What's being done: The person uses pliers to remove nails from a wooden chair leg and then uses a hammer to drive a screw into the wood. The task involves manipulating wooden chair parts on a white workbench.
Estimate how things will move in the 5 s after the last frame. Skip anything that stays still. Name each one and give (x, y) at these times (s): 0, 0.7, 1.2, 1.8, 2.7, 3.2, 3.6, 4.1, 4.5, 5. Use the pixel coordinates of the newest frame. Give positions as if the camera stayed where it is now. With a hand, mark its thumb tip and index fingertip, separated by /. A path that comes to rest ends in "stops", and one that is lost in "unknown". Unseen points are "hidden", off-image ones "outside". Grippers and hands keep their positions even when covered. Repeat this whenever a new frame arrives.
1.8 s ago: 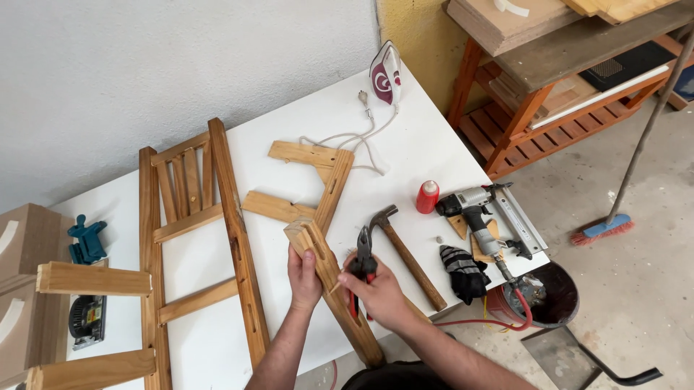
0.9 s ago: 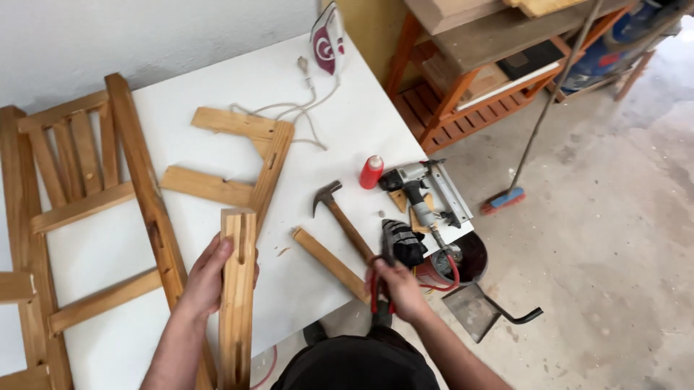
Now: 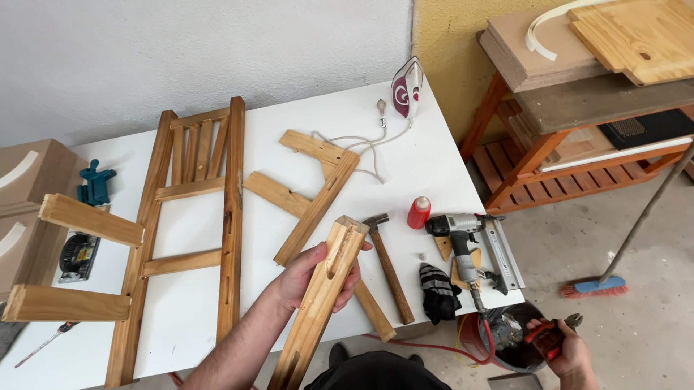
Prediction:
wooden chair leg with slots: (319, 305) (318, 307) (258, 323) (234, 319) (275, 290) (268, 268) (264, 257) stops
red and black pliers: (553, 334) (559, 333) (418, 277) (402, 260) stops
orange-handled screwdriver: (49, 341) (49, 341) (49, 341) (49, 341) (49, 341) (49, 341) (36, 349) (12, 364) (149, 331) (230, 296)
left hand: (324, 245)/(370, 249) (327, 254)/(365, 250) (257, 258)/(267, 266) (316, 306)/(308, 314) (322, 323)/(321, 318) (114, 367)/(114, 361) (72, 333)/(80, 320) (24, 362)/(22, 362) (178, 319)/(170, 322) (254, 281)/(250, 292)
right hand: (560, 319)/(538, 318) (564, 318)/(551, 324) (413, 283)/(425, 275) (400, 261)/(414, 252) (301, 365)/(319, 345) (278, 341)/(304, 330) (275, 336)/(299, 322) (275, 329)/(293, 318) (379, 283)/(385, 271) (391, 270)/(407, 260)

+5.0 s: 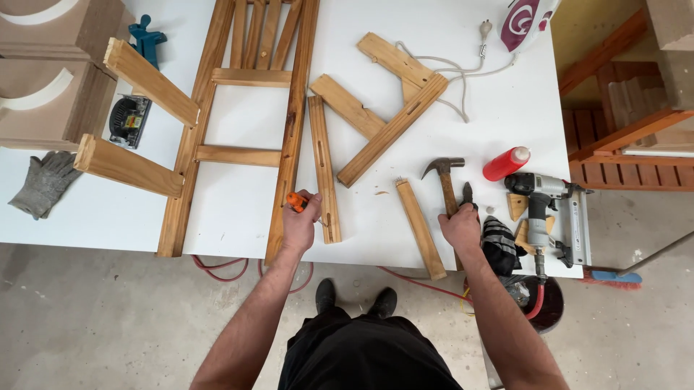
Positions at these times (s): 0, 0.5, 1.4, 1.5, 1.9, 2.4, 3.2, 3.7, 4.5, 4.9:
claw hammer with wooden handle: (451, 206) (432, 231) (387, 275) (385, 275) (376, 276) (375, 279) (383, 286) (367, 282) (334, 259) (337, 260)
orange-handled screwdriver: (300, 206) (309, 201) (300, 196) (304, 198) (305, 202) (312, 197) (312, 200) (321, 216) (328, 217) (325, 219)
left hand: (321, 197)/(316, 206) (330, 197)/(327, 200) (317, 194)/(324, 194) (322, 199)/(327, 200) (325, 202)/(327, 201) (327, 205)/(332, 202) (325, 222)/(324, 224) (328, 227)/(328, 226) (331, 225)/(329, 227) (332, 229)/(323, 233)
right hand: (443, 219)/(462, 212) (425, 238)/(436, 229) (382, 286)/(391, 276) (380, 287)/(390, 275) (375, 291)/(379, 271) (375, 294)/(378, 277) (382, 304)/(388, 284) (364, 297)/(366, 280) (328, 273)/(345, 270) (332, 273)/(343, 271)

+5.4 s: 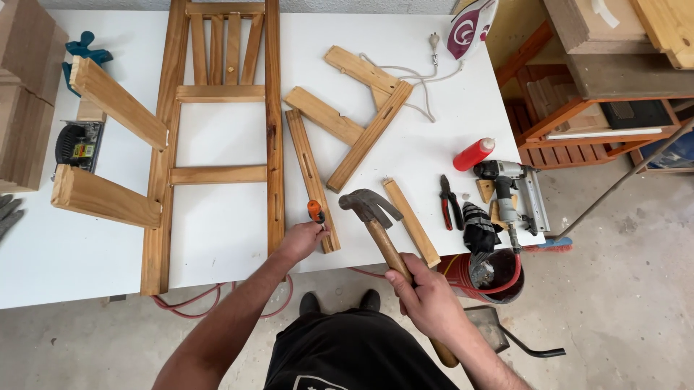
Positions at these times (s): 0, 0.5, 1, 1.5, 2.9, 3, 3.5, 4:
claw hammer with wooden handle: (397, 265) (387, 274) (365, 270) (333, 265) (334, 266) (329, 276) (378, 275) (340, 299)
orange-handled screwdriver: (319, 217) (320, 220) (316, 225) hidden (321, 226) (327, 241) (317, 220) (319, 232)
left hand: (327, 232)/(325, 234) (330, 233)/(324, 240) (331, 235)/(317, 246) (325, 239)/(323, 246) (333, 235)/(329, 241) (328, 242)/(330, 245) (329, 232)/(328, 237) (334, 235)/(333, 231)
right hand: (389, 273)/(396, 282) (380, 280)/(386, 286) (359, 282)/(365, 271) (330, 285)/(339, 273) (330, 284)/(342, 274) (329, 289)/(342, 280) (371, 290)/(378, 282) (337, 315)/(346, 300)

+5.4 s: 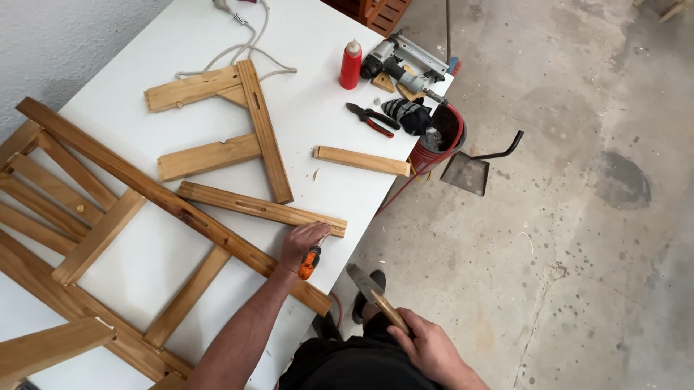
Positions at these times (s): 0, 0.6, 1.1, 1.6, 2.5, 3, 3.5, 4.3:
claw hammer with wooden handle: (390, 312) (347, 356) (341, 366) (357, 339) (380, 350) (375, 352) (371, 347) (379, 277)
orange-handled screwdriver: (313, 253) (312, 262) (310, 259) (310, 249) (297, 228) (303, 225) (308, 217) hidden
right hand: (391, 331)/(392, 316) (352, 370)/(356, 335) (345, 373)/(348, 340) (354, 359)/(359, 323) (377, 367)/(381, 334) (372, 367)/(376, 334) (368, 364)/(372, 330) (377, 301)/(380, 284)

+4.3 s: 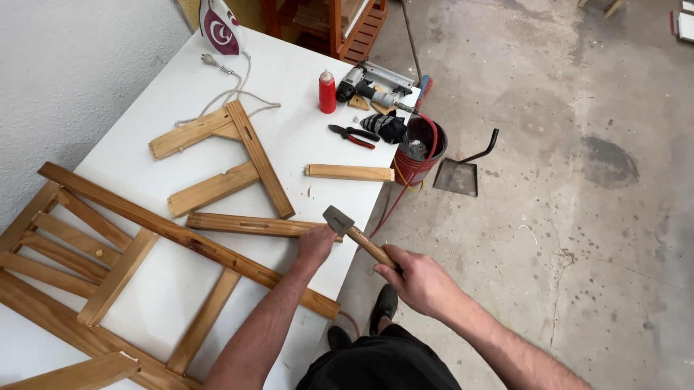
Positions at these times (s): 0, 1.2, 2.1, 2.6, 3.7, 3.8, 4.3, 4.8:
claw hammer with wooden handle: (376, 252) (377, 318) (369, 322) (365, 323) (385, 324) (391, 322) (409, 296) (386, 292)
orange-handled screwdriver: hidden (320, 250) (313, 247) (320, 244) (332, 238) (330, 235) (337, 238) (345, 239)
left hand: (336, 233)/(329, 240) (334, 239)/(335, 233) (336, 239)/(337, 234) (338, 239)/(339, 235) (344, 241)/(346, 237) stops
right hand: (377, 272)/(379, 260) (376, 332)/(377, 306) (368, 336)/(370, 312) (368, 338)/(370, 315) (384, 341)/(388, 315) (387, 337)/(391, 316) (401, 305)/(406, 288) (388, 316)/(394, 293)

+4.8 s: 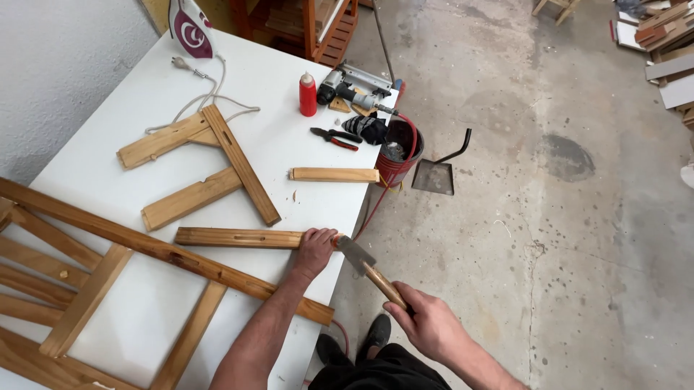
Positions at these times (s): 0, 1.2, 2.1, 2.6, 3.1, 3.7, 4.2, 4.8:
claw hammer with wooden handle: (386, 288) (403, 312) (401, 337) (407, 332) (422, 300) (441, 251) (448, 237) (346, 157)
orange-handled screwdriver: (335, 241) (323, 239) (327, 268) (289, 213) (347, 221) (307, 176) (286, 171) (283, 184)
left hand: (333, 243)/(337, 235) (334, 243)/(335, 239) (338, 247)/(337, 243) (315, 235)/(323, 236) (325, 257)/(316, 238) (308, 207)/(308, 213) (303, 191)/(307, 198) (332, 257)/(337, 271)
right hand: (390, 312)/(394, 289) (398, 323)/(400, 305) (397, 349)/(398, 329) (398, 340)/(410, 343) (413, 306)/(425, 315) (437, 261)/(448, 264) (442, 248)/(450, 251) (345, 162)/(345, 157)

